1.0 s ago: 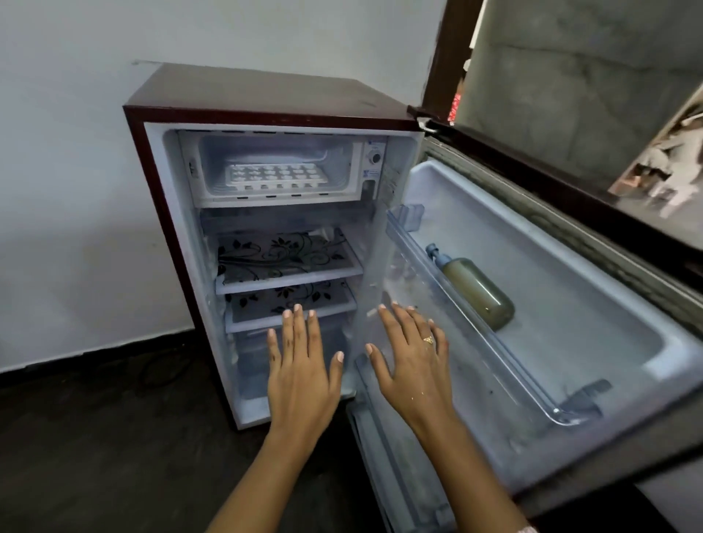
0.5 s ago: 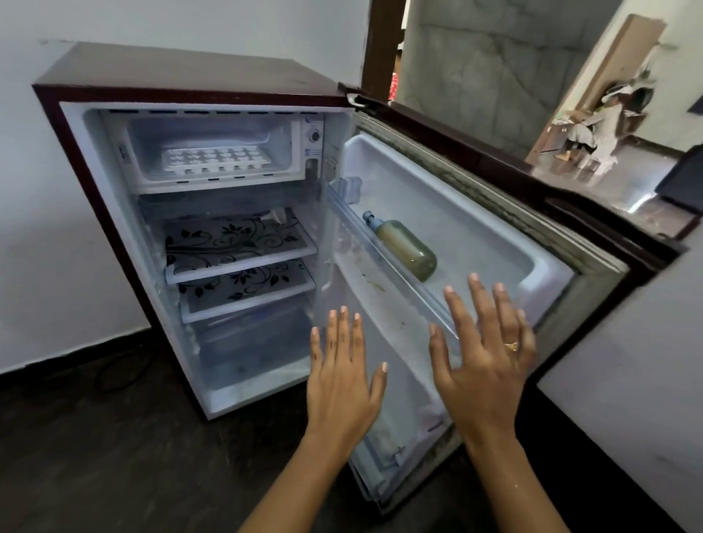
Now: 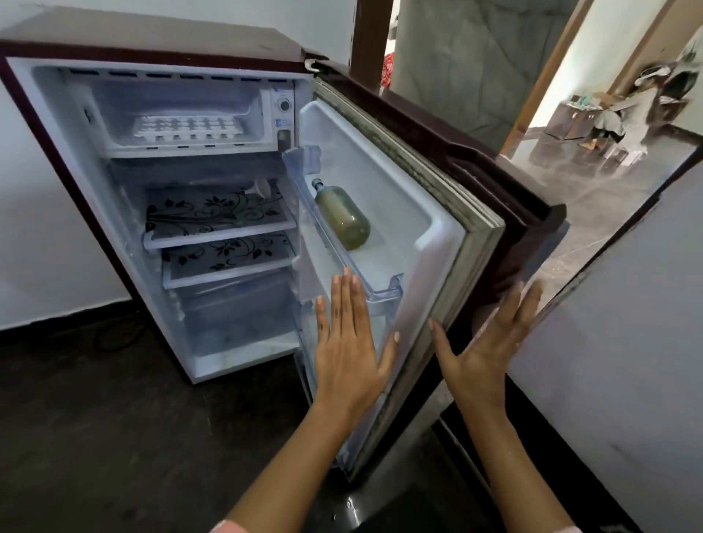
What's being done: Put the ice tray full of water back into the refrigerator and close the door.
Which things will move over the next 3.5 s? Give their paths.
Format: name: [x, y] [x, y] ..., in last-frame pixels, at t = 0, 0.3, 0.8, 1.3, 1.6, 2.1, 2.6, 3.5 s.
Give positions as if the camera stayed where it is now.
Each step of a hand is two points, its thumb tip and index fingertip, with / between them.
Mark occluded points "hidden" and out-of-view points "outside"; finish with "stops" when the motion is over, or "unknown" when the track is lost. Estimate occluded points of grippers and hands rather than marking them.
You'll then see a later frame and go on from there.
maroon refrigerator door: [409, 258] [400, 258] [355, 260] [301, 251] [263, 239] [220, 222] [214, 206] [216, 174]
left hand: [393, 324]/[349, 276] [409, 345]/[348, 297] [389, 367]/[315, 314] [311, 360]/[224, 320] [227, 346]/[148, 312] [123, 297]/[47, 268] [81, 252]/[20, 214] [76, 193]/[48, 163]
right hand: [433, 313]/[525, 277] [424, 325]/[496, 281] [396, 351]/[430, 299] [339, 338]/[319, 302] [261, 311]/[266, 253] [136, 286]/[143, 221] [87, 243]/[73, 201] [76, 190]/[49, 146]

